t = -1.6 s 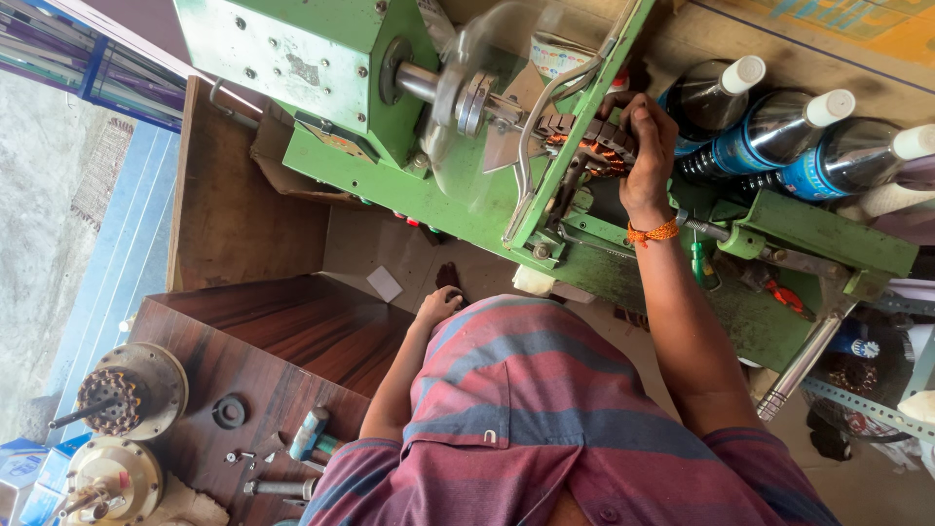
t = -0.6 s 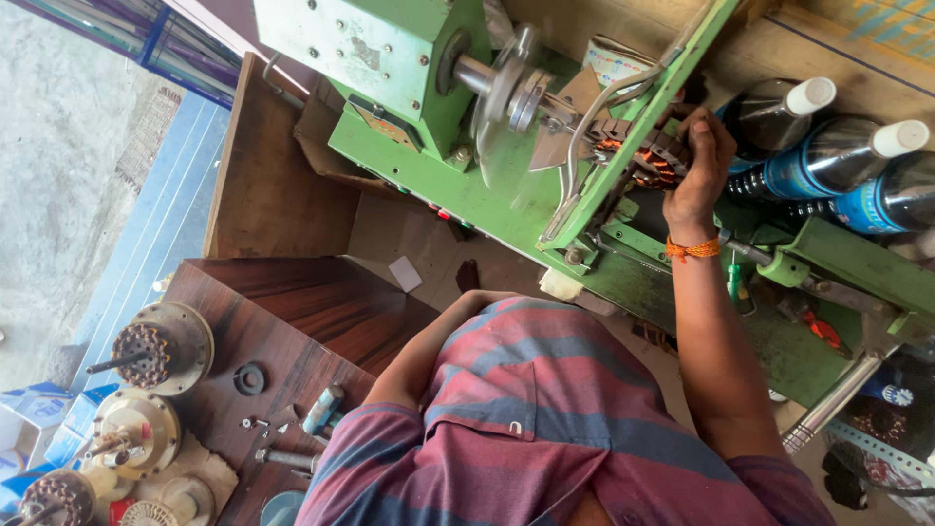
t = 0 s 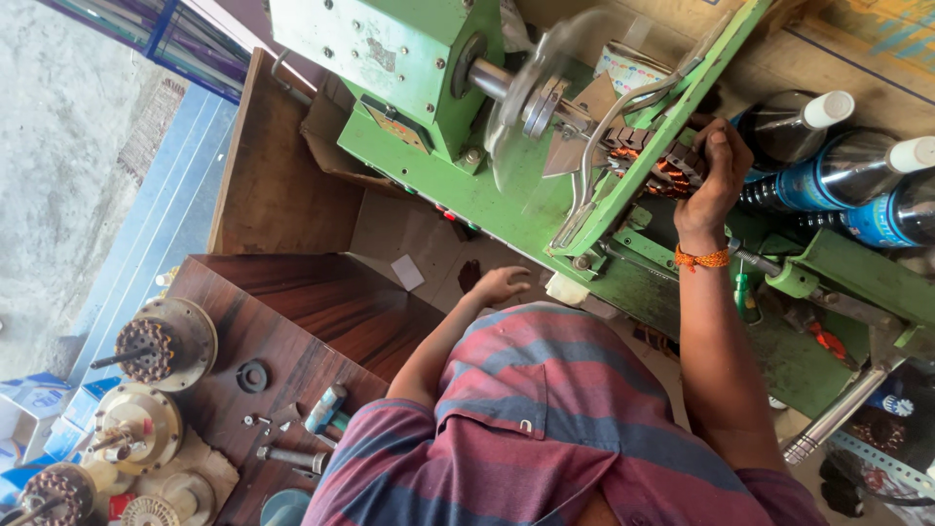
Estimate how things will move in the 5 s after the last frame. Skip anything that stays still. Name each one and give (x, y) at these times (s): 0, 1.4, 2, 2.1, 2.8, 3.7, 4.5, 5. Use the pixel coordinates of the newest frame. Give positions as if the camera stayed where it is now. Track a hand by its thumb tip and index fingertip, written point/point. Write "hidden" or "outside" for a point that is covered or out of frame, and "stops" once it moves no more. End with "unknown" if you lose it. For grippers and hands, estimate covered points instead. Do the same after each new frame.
left hand: (536, 286)/(537, 269) (505, 296)/(505, 284) (504, 296)/(504, 287) (504, 296)/(504, 287) (504, 295)/(504, 286) (503, 295)/(503, 285) (504, 293)/(504, 284) (487, 272)/(488, 265)
right hand: (721, 140)/(722, 124) (719, 135)/(709, 125) (713, 139)/(699, 125) (711, 137)/(698, 125) (712, 132)/(693, 143) (709, 131)/(693, 156) (710, 132)/(694, 143) (750, 126)/(744, 121)

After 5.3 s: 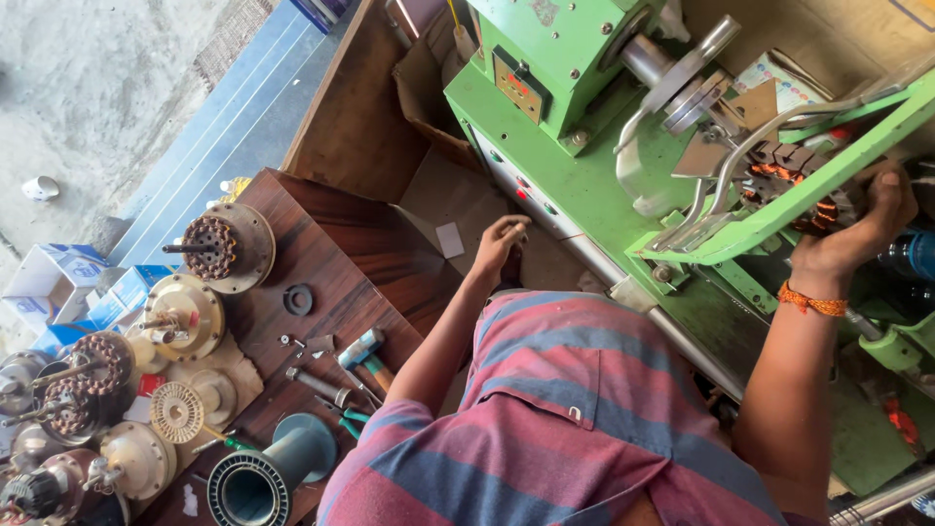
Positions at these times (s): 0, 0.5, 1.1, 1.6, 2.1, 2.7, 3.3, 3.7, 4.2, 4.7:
stator with copper coils: (798, 186) (803, 187) (787, 200) (787, 200) (787, 200) (802, 210) (821, 209) (819, 202) (818, 197) (802, 186)
green guide frame with metal rails: (825, 178) (825, 178) (842, 172) (850, 151) stops
steel lever handle: (884, 500) (884, 500) (915, 513) outside hidden hidden hidden hidden hidden hidden
left hand: (524, 224)/(530, 219) (580, 196)/(587, 187) (728, 177)/(709, 166) (625, 275)/(663, 235) (635, 270)/(657, 232) (597, 191)/(601, 178) (755, 240)/(767, 197) (774, 229)/(786, 197) (792, 223)/(798, 175) (800, 228)/(801, 179)
right hand: (893, 180)/(883, 178) (905, 186)/(879, 165) outside outside unknown

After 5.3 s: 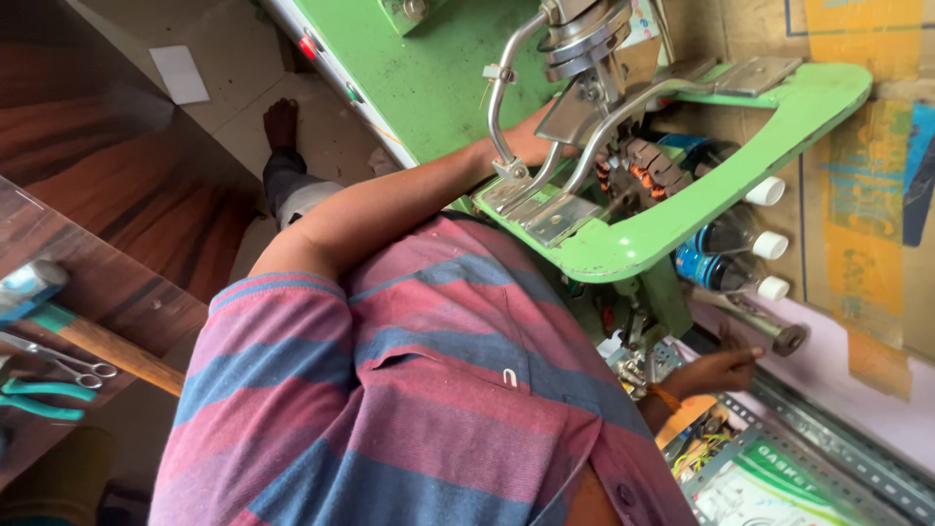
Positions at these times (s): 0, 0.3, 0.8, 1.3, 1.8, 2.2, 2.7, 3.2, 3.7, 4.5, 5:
steel lever handle: hidden (647, 377) (631, 381) (622, 373) (624, 385) (590, 395) stops
curved steel winding arm: (498, 77) (498, 77) (498, 77) (498, 77) (498, 77) (498, 77) (471, 56) (450, 62) (476, 61) stops
left hand: (594, 158)/(610, 107) (593, 158)/(609, 98) (586, 149)/(597, 106) (568, 131)/(577, 123) (553, 125)/(556, 129) (546, 108)/(550, 117) (465, 87)/(473, 86) (307, 20)/(334, 37) (484, 192)/(528, 154) (443, 145)/(467, 126) (375, 113)/(381, 115)
right hand: (772, 340)/(734, 334) (700, 369)/(662, 368) (651, 382)/(615, 382) (616, 390)/(586, 388) (612, 383)/(587, 381) (599, 380)/(570, 376) (646, 322)/(651, 315) (693, 183)/(679, 157) (665, 157)/(659, 124) (626, 155)/(650, 129) (620, 176)/(614, 143)

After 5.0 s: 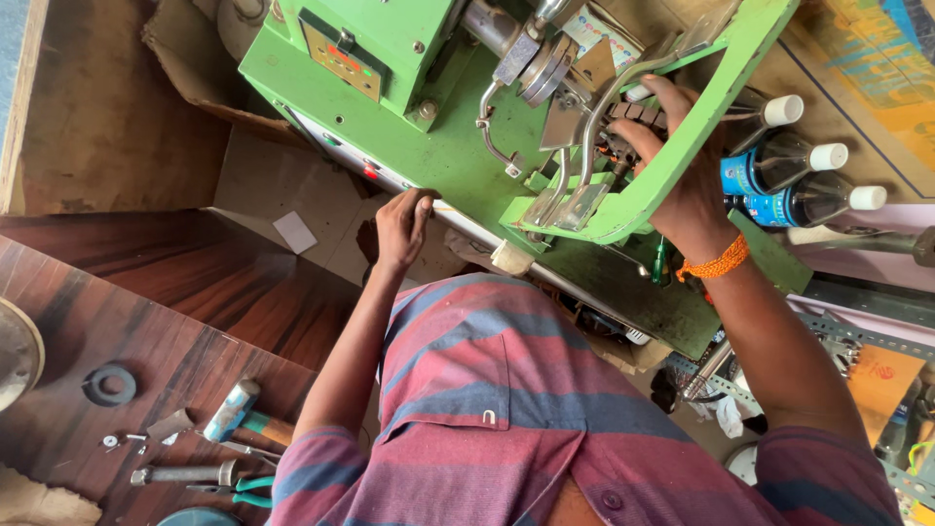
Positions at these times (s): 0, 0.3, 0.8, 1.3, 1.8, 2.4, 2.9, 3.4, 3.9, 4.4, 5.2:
stator with copper coils: (634, 131) (628, 132) (632, 130) (637, 130) (633, 130) (627, 127) (653, 146) (641, 144) (647, 144) stops
left hand: (428, 195)/(434, 196) (408, 193)/(425, 194) (362, 194)/(388, 196) (355, 199)/(385, 190) (362, 195)/(365, 179) (347, 264)/(327, 256) (372, 264)/(341, 253) (382, 243)/(351, 226) (403, 254)/(379, 235) (422, 266)/(415, 259) (422, 268)/(416, 260)
right hand: (641, 159)/(621, 135) (645, 127)/(642, 123) (629, 117)/(632, 100) (641, 130)/(650, 117) (632, 125)/(644, 109) (601, 108)/(623, 104) (693, 124)/(656, 90) (672, 137)/(651, 121) (689, 133)/(645, 132) (694, 132)/(658, 125) (684, 141)/(660, 107)

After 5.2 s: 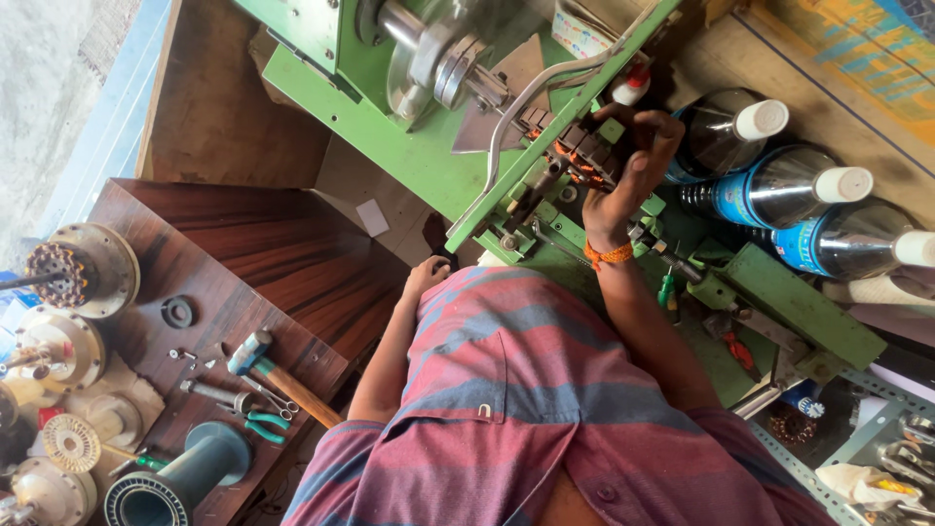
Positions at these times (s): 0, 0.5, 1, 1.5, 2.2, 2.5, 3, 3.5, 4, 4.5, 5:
right hand: (646, 152)/(638, 112) (671, 123)/(658, 73) (633, 122)/(644, 88) (638, 116)/(616, 129) (645, 115)/(624, 136) (646, 116)/(623, 136) (648, 118)/(624, 138) (663, 123)/(638, 138) (661, 121)/(638, 131) (650, 117)/(630, 122) (655, 118)/(632, 125)

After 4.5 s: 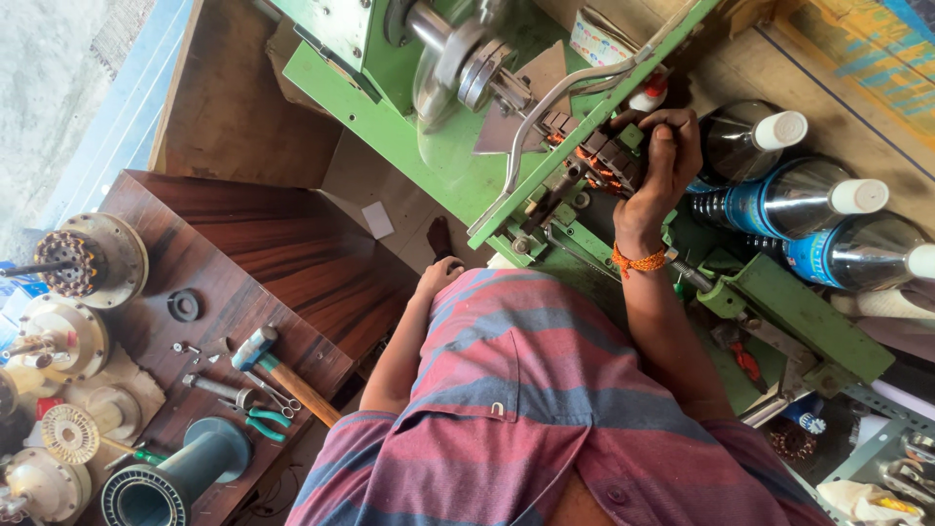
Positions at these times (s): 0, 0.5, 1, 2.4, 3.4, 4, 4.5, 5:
stator with copper coils: (596, 155) (600, 156) (601, 154) (630, 145) (643, 169) stops
green guide frame with metal rails: (587, 129) (587, 129) (587, 129) (587, 129) (613, 139) (556, 154) stops
steel lever handle: (765, 411) (765, 411) (765, 411) (765, 411) (747, 417) (711, 416) (816, 449) (821, 461)
left hand: (469, 265)/(467, 257) (470, 265)/(467, 257) (470, 266)/(468, 258) (423, 238)/(423, 231) (627, 59)/(585, 32) (480, 248)/(494, 226) (473, 248)/(489, 224) (470, 231)/(491, 217)
right hand: (667, 125)/(647, 130) (673, 126)/(649, 133) (678, 127)/(656, 136) (697, 120)/(683, 124) (776, 443)/(755, 456) (785, 465)/(761, 473) outside/(904, 525) unknown

